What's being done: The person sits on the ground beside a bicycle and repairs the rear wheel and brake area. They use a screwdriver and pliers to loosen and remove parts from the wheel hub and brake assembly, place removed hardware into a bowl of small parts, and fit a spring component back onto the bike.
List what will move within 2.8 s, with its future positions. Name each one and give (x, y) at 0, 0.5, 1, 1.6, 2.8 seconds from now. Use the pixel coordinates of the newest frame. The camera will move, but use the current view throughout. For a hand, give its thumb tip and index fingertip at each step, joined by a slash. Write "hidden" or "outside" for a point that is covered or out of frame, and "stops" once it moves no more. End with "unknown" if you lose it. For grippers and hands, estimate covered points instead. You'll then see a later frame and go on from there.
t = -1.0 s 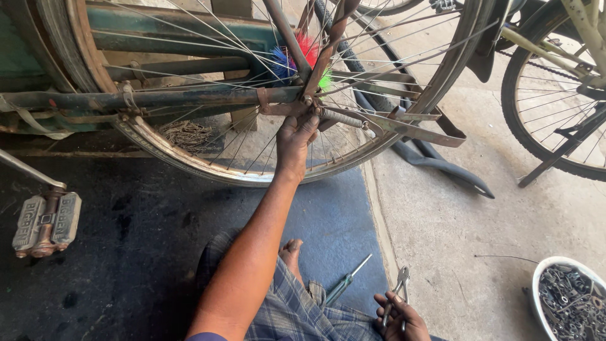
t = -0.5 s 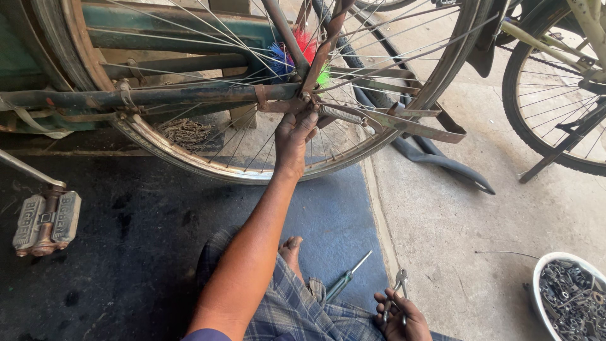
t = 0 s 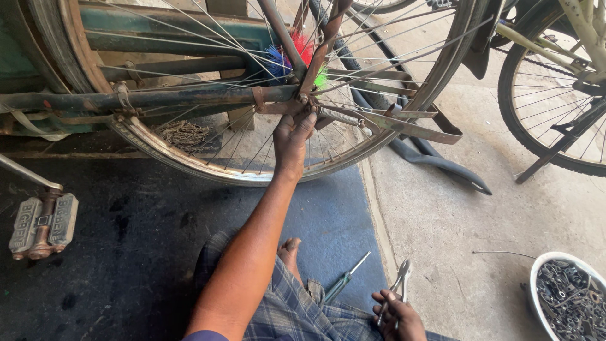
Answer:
metal pliers: (396, 288) (377, 179) (342, 156) (334, 191) (323, 286)
left hand: (312, 115)/(310, 105) (297, 114)/(305, 110) (270, 111)/(285, 102) (277, 113)/(290, 103) (332, 154)/(326, 145)
right hand: (390, 295)/(383, 293) (357, 227)/(353, 222) (320, 185)/(321, 186) (326, 225)/(327, 226) (350, 278)/(356, 265)

